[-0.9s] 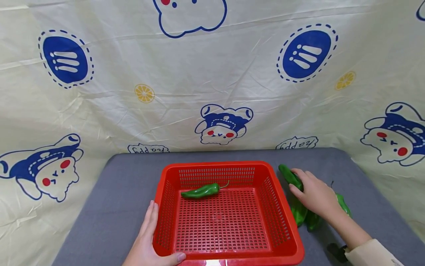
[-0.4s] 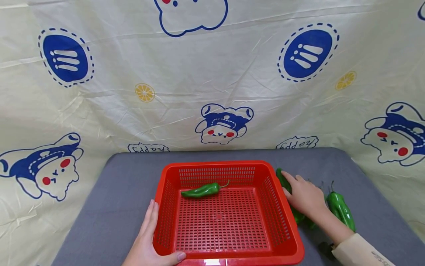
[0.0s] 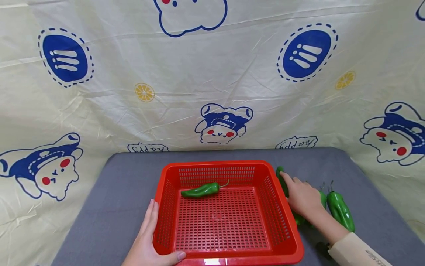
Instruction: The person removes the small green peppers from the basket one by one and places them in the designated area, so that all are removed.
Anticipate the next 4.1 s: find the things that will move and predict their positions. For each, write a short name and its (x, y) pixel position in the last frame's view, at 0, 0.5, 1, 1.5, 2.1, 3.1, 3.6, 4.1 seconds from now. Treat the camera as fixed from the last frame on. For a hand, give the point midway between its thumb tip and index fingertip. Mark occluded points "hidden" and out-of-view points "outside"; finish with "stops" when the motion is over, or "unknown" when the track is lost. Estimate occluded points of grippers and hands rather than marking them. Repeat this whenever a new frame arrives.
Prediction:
small green pepper: (203, 191) (203, 191) (203, 191) (203, 191) (203, 191) (203, 195) (204, 200) (213, 184)
right hand: (286, 182) (287, 182) (284, 159) (234, 169) (207, 188) (208, 198) (209, 202) (213, 187)

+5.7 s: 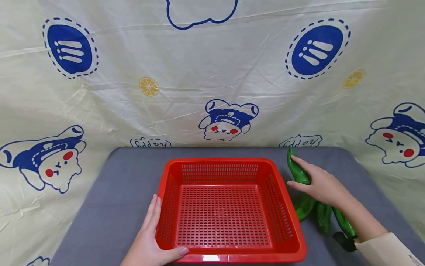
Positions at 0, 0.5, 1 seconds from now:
small green pepper: (298, 171) (290, 177) (291, 183)
right hand: (295, 168) (288, 173) (290, 178)

